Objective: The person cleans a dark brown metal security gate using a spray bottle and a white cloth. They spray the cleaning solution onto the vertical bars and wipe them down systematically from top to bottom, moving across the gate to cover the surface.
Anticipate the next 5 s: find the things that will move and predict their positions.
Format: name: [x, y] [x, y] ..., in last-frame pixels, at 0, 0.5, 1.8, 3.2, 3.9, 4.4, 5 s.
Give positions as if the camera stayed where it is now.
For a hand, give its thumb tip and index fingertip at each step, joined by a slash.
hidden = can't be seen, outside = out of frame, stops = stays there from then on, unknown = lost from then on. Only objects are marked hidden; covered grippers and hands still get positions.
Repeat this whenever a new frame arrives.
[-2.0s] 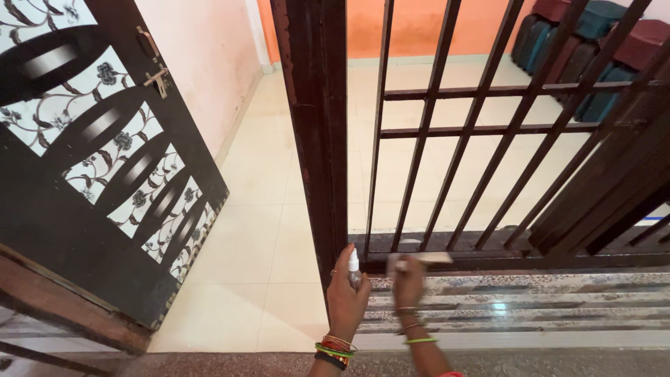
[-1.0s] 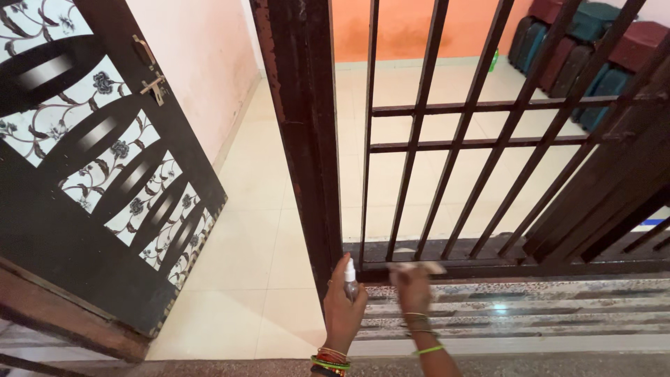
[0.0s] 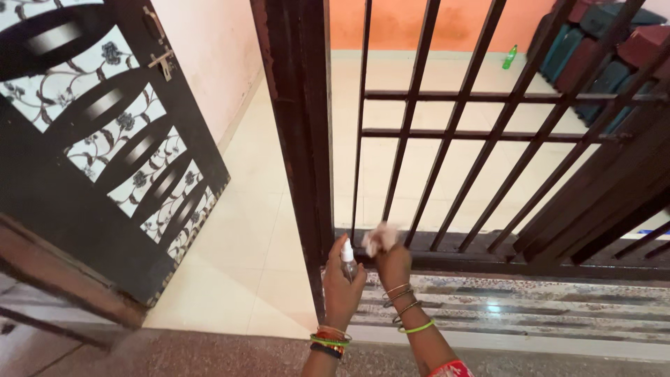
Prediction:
white cleaning cloth: [381, 240] [392, 167] [378, 205] [408, 159] [401, 174] [387, 247] [385, 245]
left hand: [361, 266]/[344, 235] [361, 262]/[346, 236] [369, 259]/[349, 228] [371, 255]/[349, 225] [372, 256]/[353, 228] [369, 262]/[348, 231] [369, 256]/[348, 228]
right hand: [377, 245]/[378, 233] [387, 190]/[389, 178] [390, 209]/[398, 195] [417, 190]/[422, 181] [413, 198]/[411, 201] [398, 259]/[396, 250] [399, 258]/[398, 241]

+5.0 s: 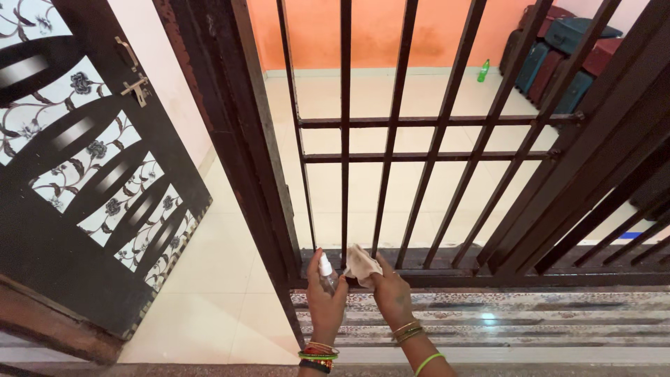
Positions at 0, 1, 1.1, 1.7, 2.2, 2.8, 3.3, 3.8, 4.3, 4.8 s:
small clear spray bottle with white nozzle: [328, 274] [318, 276] [322, 274] [320, 281] [322, 282] [329, 280] [324, 282] [324, 280] [326, 281] [313, 282]
white cleaning cloth: [361, 264] [356, 231] [366, 195] [356, 246] [368, 263] [373, 251] [383, 194] [373, 248] [385, 244] [358, 218]
left hand: [343, 276]/[321, 250] [333, 277]/[310, 253] [337, 277]/[313, 253] [335, 280]/[313, 258] [337, 283]/[314, 257] [345, 285]/[321, 256] [341, 286]/[318, 257] [340, 284]/[319, 255] [343, 283]/[320, 257] [330, 284]/[305, 259]
right hand: [375, 276]/[374, 259] [368, 239]/[364, 220] [384, 212]/[378, 197] [361, 240]/[363, 222] [370, 280]/[360, 257] [384, 263]/[363, 253] [392, 206]/[398, 182] [378, 252]/[387, 231] [379, 242]/[384, 222] [378, 227]/[379, 208]

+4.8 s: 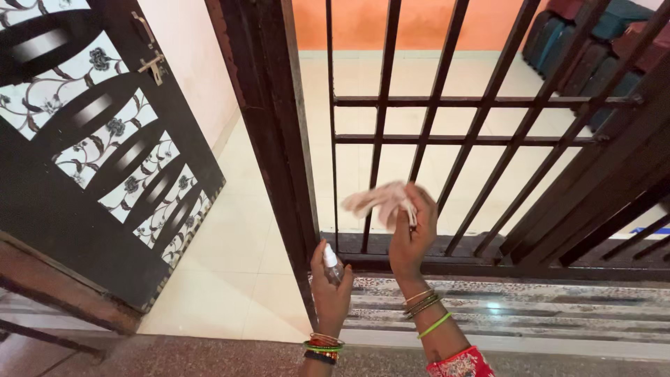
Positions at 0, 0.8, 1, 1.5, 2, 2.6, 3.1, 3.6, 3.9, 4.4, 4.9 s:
small clear spray bottle with white nozzle: [333, 265] [327, 266] [326, 266] [336, 267] [343, 263] [346, 260] [358, 260] [366, 260] [368, 257] [374, 262] [366, 264]
white cleaning cloth: [382, 203] [375, 183] [365, 248] [380, 264] [403, 264] [386, 224] [401, 172] [398, 249] [420, 199] [418, 212] [403, 258]
left hand: [349, 268]/[325, 242] [344, 268]/[318, 243] [343, 269]/[319, 244] [352, 269]/[331, 244] [358, 263]/[336, 240] [363, 262]/[342, 237] [373, 261]/[352, 236] [377, 268]/[357, 235] [381, 261]/[358, 233] [388, 267]/[367, 238] [381, 270]/[360, 240]
right hand: [402, 214]/[404, 194] [370, 204]/[360, 187] [369, 271]/[356, 257] [384, 271]/[376, 263] [407, 266]/[407, 256] [387, 224]/[398, 203] [408, 179]/[411, 165] [405, 245]/[400, 235] [425, 209]/[418, 198] [423, 217]/[419, 204] [409, 260]/[405, 247]

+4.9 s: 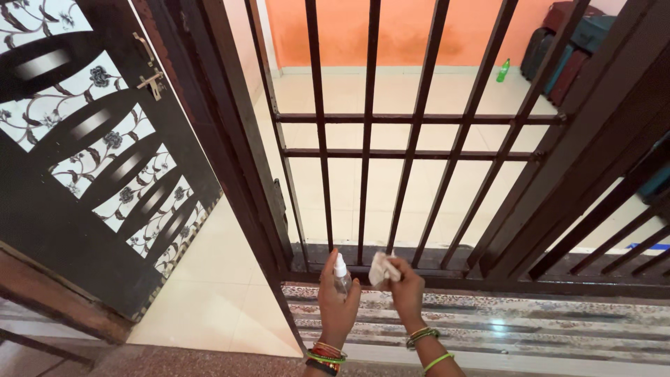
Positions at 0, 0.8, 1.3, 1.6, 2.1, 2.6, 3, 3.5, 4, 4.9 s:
small clear spray bottle with white nozzle: [341, 274] [350, 271] [348, 270] [350, 267] [362, 265] [369, 261] [378, 257] [377, 259] [384, 261] [387, 257]
white cleaning cloth: [382, 269] [394, 233] [390, 273] [405, 200] [391, 248] [395, 269] [400, 211] [415, 206] [405, 266] [422, 176]
left hand: [356, 280]/[335, 250] [364, 276]/[343, 246] [362, 273]/[340, 243] [363, 272]/[343, 243] [371, 274]/[358, 243] [379, 266]/[364, 235] [389, 263]/[372, 233] [390, 265]/[373, 232] [393, 271]/[379, 233] [396, 266]/[387, 233]
right hand: [388, 271]/[384, 258] [399, 233]/[398, 223] [392, 274]/[389, 265] [409, 203]/[407, 195] [396, 248]/[396, 238] [399, 271]/[394, 259] [413, 214]/[405, 200] [409, 211]/[409, 203] [413, 279]/[403, 260] [435, 207]/[424, 184]

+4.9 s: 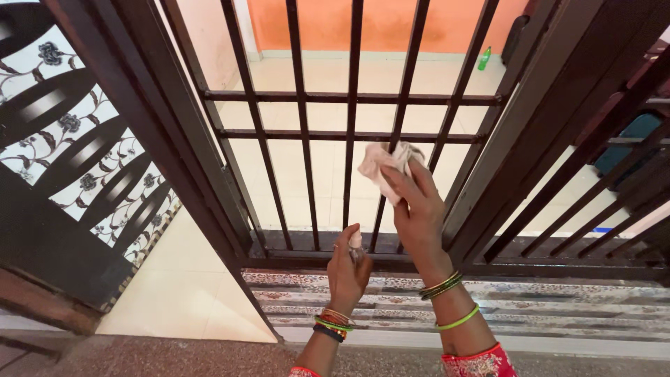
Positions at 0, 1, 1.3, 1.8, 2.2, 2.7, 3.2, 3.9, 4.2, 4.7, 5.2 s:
small clear spray bottle with white nozzle: [356, 248] [362, 245] [368, 240] [369, 244] [378, 242] [374, 246] [381, 241] [380, 240] [377, 246] stops
white cleaning cloth: [387, 168] [382, 254] [398, 189] [406, 186] [396, 248] [413, 205] [420, 154] [409, 166] [393, 252] [396, 244] [439, 183]
left hand: [365, 257]/[356, 224] [371, 253]/[361, 218] [377, 252]/[365, 216] [380, 251]/[366, 216] [394, 249]/[375, 215] [384, 251]/[370, 219] [390, 249]/[377, 215] [387, 251]/[377, 216] [386, 257]/[373, 220] [390, 260]/[371, 225] [393, 260]/[378, 222]
right hand: [401, 198]/[389, 175] [383, 265]/[376, 252] [400, 210]/[395, 201] [415, 195]/[412, 180] [399, 262]/[394, 246] [415, 218]/[408, 202] [427, 178]/[421, 157] [417, 190]/[420, 171] [394, 256]/[393, 245] [396, 252]/[394, 237] [437, 199]/[436, 182]

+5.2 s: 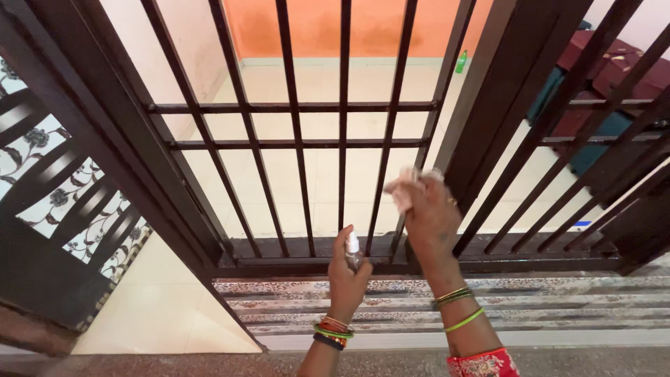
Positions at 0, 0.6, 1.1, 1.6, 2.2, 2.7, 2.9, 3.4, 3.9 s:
small clear spray bottle with white nozzle: [353, 253] [365, 257] [361, 254] [377, 250] [378, 253] [376, 248] [376, 250] [368, 256] [372, 256]
white cleaning cloth: [408, 187] [413, 175] [396, 230] [388, 242] [398, 228] [426, 171] [394, 237] [410, 187] [407, 220]
left hand: [367, 265]/[351, 227] [374, 267]/[362, 233] [373, 259]/[355, 227] [390, 255]/[368, 225] [390, 256]/[371, 227] [391, 253]/[367, 222] [388, 256]/[368, 221] [382, 261]/[360, 228] [383, 259]/[368, 229]
right hand: [407, 203]/[405, 187] [420, 196]/[413, 174] [404, 242]/[396, 224] [393, 258]/[387, 247] [395, 245]/[396, 247] [423, 200]/[424, 180] [403, 254]/[402, 233] [419, 200]/[429, 175] [409, 232]/[409, 212]

